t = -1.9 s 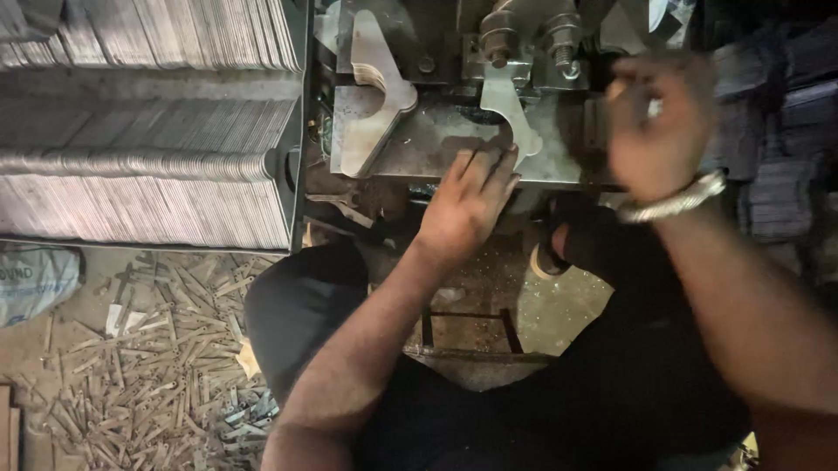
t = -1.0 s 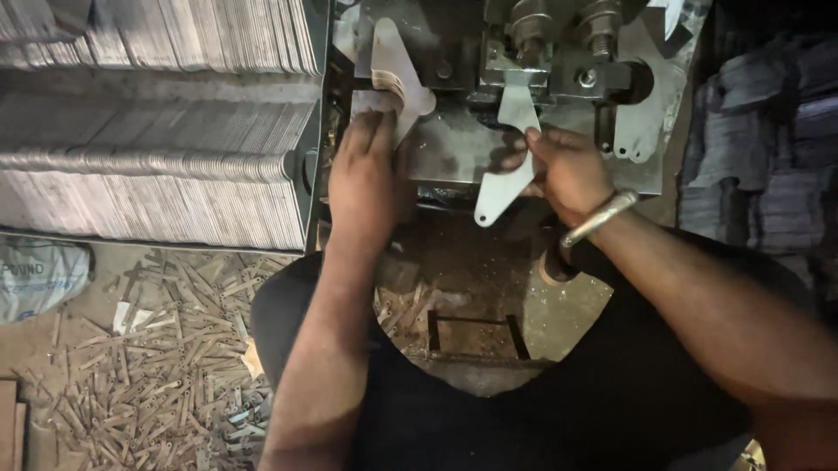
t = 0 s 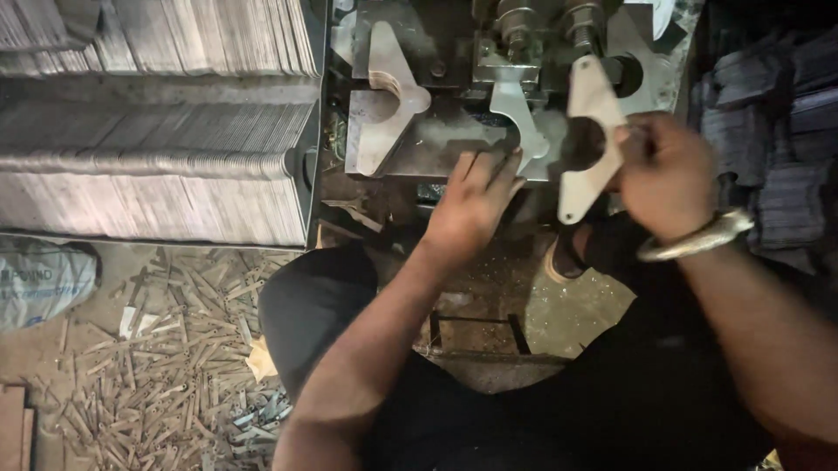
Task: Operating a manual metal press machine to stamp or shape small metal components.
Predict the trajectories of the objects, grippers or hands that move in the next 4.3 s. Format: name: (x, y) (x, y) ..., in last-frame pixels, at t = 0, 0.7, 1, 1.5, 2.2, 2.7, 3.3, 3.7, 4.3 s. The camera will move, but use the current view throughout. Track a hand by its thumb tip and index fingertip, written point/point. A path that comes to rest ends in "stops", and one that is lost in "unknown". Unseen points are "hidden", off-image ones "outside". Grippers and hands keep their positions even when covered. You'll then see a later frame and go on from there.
notched metal plate: (608, 137) (656, 52) (656, 52) (656, 52) (656, 52) hidden hidden hidden hidden
notched metal plate: (526, 128) (525, 123) (521, 122) (523, 156) (523, 143) (642, 106) (646, 90) (648, 79) (648, 79)
notched metal plate: (406, 99) (406, 99) (406, 99) (406, 99) (458, 116) (525, 126) (524, 125) (518, 127) (518, 140)
left hand: (520, 186)/(518, 150) (517, 184)/(519, 145) (514, 186)/(516, 152) (401, 138)/(384, 103) (445, 168)/(445, 143) (519, 183)/(520, 146) (519, 182)/(518, 144) (519, 193)/(511, 167) (397, 143)/(388, 109)
right hand: (620, 132)/(627, 130) (650, 88)/(650, 73) (534, 183)/(517, 137) (527, 135)/(512, 147) (527, 117)/(511, 129) (660, 106)/(664, 102) (619, 93)/(623, 77) (529, 173)/(511, 139) (522, 116)/(511, 129)

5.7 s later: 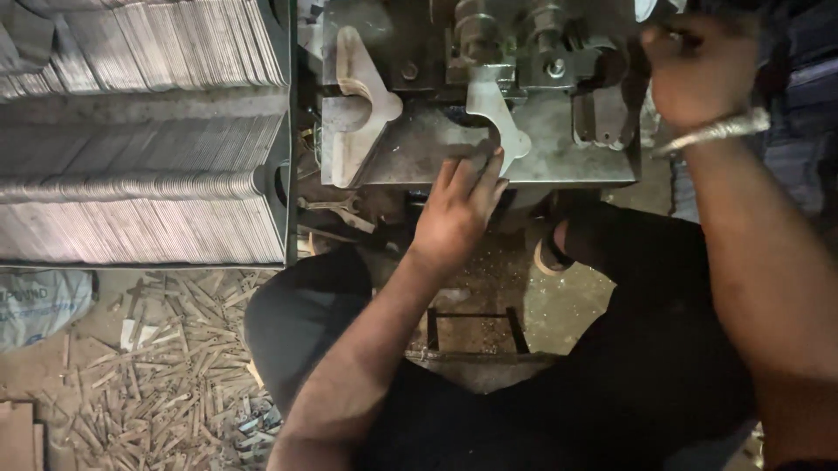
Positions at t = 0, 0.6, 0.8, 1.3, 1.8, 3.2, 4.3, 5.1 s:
notched metal plate: (507, 133) (499, 130) (482, 194) (499, 140) (500, 146) (637, 78) stops
notched metal plate: (380, 106) (380, 106) (380, 106) (380, 106) (443, 132) (500, 133) (505, 152) (579, 154)
notched metal plate: hidden hidden hidden hidden (380, 110) (380, 110) (380, 110) (505, 144)
left hand: (500, 188)/(497, 151) (502, 195)/(498, 172) (436, 202)/(426, 150) (376, 148)/(364, 116) (424, 192)/(429, 175) (503, 199)/(503, 151) (372, 159)/(362, 124) (495, 204)/(495, 167)
right hand: (642, 51)/(656, 41) (508, 181)/(490, 145) (499, 209)/(491, 191) (502, 108)/(493, 126) (510, 113)/(498, 125) (511, 187)/(494, 144) (502, 119)/(493, 134) (597, 148)/(589, 140)

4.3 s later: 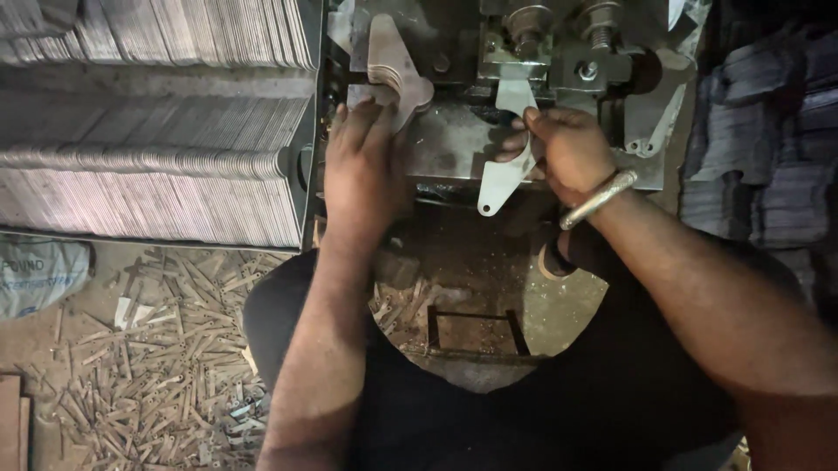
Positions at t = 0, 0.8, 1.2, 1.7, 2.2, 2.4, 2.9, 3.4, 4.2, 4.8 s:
notched metal plate: (529, 141) (603, 148) (658, 70) (670, 69) (670, 69) (670, 69) (670, 69) (670, 69) hidden hidden
notched metal plate: (410, 89) (532, 132) (530, 125) (527, 121) (504, 165) (530, 142) (531, 134) (592, 151) (672, 68) (672, 68)
notched metal plate: hidden (407, 89) (407, 89) (407, 89) (407, 89) (407, 89) (410, 82) (530, 134) (528, 117) (508, 166)
left hand: (397, 138)/(391, 101) (517, 192)/(520, 155) (520, 181)/(521, 141) (519, 181)/(522, 139) (444, 165)/(437, 129) (398, 131)/(382, 99) (398, 135)/(395, 96) (517, 190)/(515, 155) (522, 183)/(521, 143) (454, 186)/(448, 140)
right hand: (528, 109)/(516, 124) (621, 143)/(613, 135) (685, 45)/(691, 41) (555, 144)/(547, 122) (523, 196)/(516, 193) (531, 120)/(518, 136) (535, 109)/(520, 122) (610, 147)/(608, 138) (563, 154)/(545, 117) (530, 192)/(517, 188)

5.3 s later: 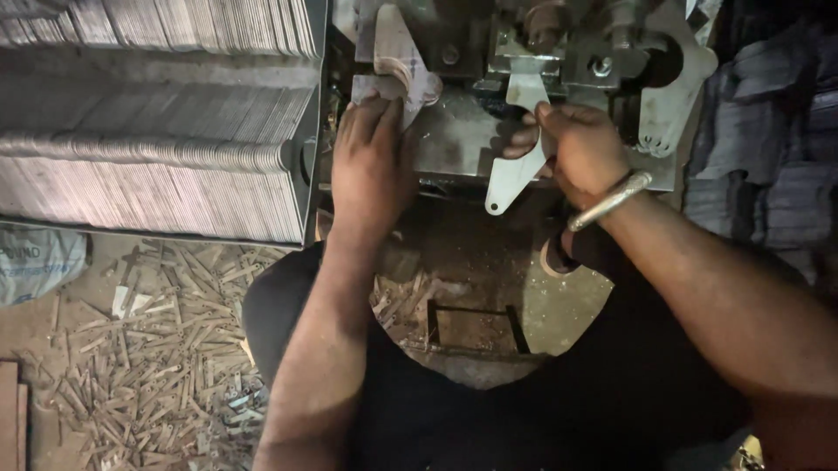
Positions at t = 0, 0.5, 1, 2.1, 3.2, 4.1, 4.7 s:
notched metal plate: (541, 137) (540, 133) (694, 87) (698, 72) (698, 72) hidden hidden
notched metal plate: (416, 84) (517, 142) (549, 126) (510, 167) (562, 160) (712, 49) (712, 49)
notched metal plate: hidden (416, 88) (416, 88) (416, 88) (534, 139) (549, 123) (519, 162)
left hand: (410, 134)/(399, 98) (487, 203)/(496, 171) (533, 186)/(537, 144) (454, 172)/(452, 132) (509, 202)/(519, 171) (533, 182)/(539, 140) (466, 177)/(457, 134)
right hand: (541, 106)/(528, 121) (547, 119)/(541, 125) (710, 57)/(715, 59) (542, 192)/(548, 190) (560, 132)/(550, 134) (663, 83)/(667, 71) (535, 188)/(544, 182)

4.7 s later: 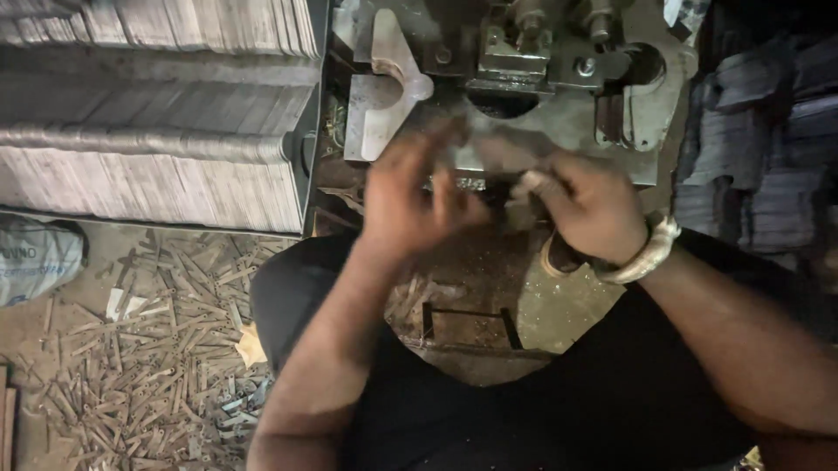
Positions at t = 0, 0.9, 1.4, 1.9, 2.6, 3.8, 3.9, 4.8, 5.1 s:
notched metal plate: (511, 164) (604, 127) (653, 109) hidden hidden (666, 86) (666, 86) hidden hidden
notched metal plate: (410, 86) (486, 114) (523, 127) hidden hidden (524, 149) (527, 144) (661, 89) (657, 86)
notched metal plate: hidden hidden (399, 99) hidden hidden (414, 95) (445, 114) (528, 134) (527, 135)
left hand: (460, 174)/(452, 134) (452, 122)/(464, 97) (508, 187)/(517, 150) (448, 169)/(480, 164) (472, 203)/(465, 173) (408, 143)/(405, 111) (428, 169)/(430, 135) (517, 190)/(518, 151) (518, 190)/(518, 151)

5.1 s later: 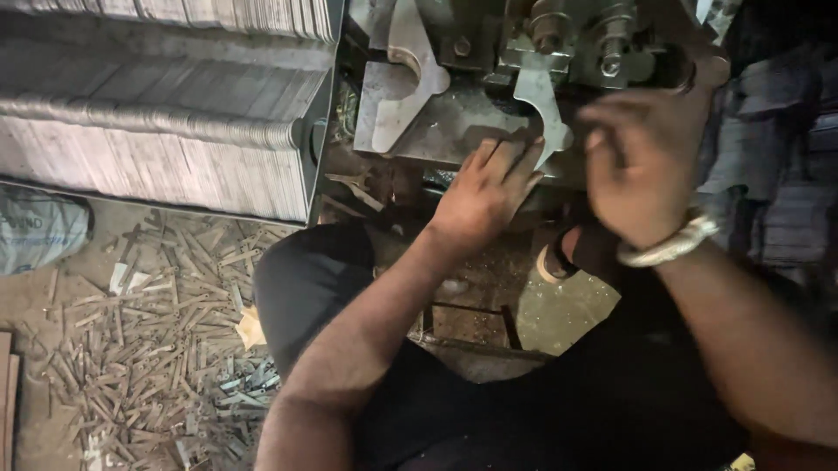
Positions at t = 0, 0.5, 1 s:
notched metal plate: (550, 124) (519, 178) (552, 136)
left hand: (536, 183)/(539, 140) (496, 187)/(486, 149) (415, 124)/(410, 89)
right hand: (602, 139)/(599, 112) (552, 197)/(545, 187) (557, 106)/(545, 116)

